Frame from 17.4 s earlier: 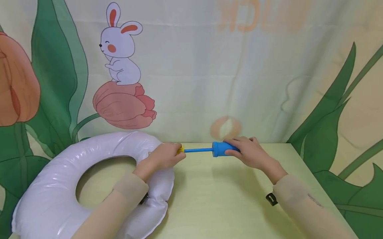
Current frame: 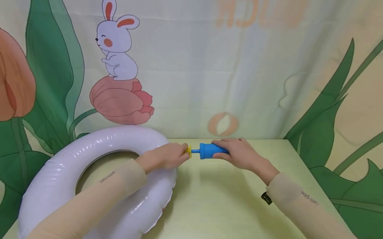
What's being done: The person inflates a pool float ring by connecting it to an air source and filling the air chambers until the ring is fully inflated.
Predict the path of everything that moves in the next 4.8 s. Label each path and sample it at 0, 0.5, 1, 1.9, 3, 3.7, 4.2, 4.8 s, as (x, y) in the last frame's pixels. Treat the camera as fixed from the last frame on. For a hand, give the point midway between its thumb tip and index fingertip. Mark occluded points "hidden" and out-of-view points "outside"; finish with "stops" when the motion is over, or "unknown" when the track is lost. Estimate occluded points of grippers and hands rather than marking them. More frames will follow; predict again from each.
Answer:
white inflatable pool ring: (71, 176) (66, 176) (67, 177) (60, 176) (61, 176) (64, 179) (67, 178) (61, 179)
blue hand pump with yellow nozzle: (208, 151) (231, 151) (210, 150) (228, 147) (212, 146) (218, 149) (207, 147) (227, 147)
right hand: (207, 147) (227, 147) (209, 146) (226, 143) (210, 142) (215, 144) (206, 145) (224, 143)

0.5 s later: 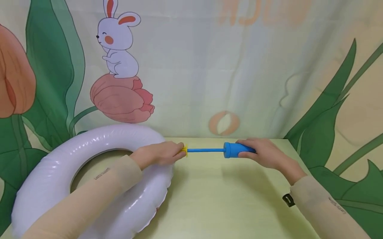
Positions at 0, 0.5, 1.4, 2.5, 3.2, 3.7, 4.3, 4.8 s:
blue hand pump with yellow nozzle: (231, 150) (211, 149) (229, 146) (212, 145) (218, 148) (207, 147) (228, 146) (205, 149)
left hand: (179, 151) (184, 151) (176, 149) (178, 147) (183, 150) (184, 149) (180, 149) (188, 150)
right hand: (228, 146) (209, 145) (226, 142) (210, 141) (215, 144) (207, 144) (224, 142) (205, 144)

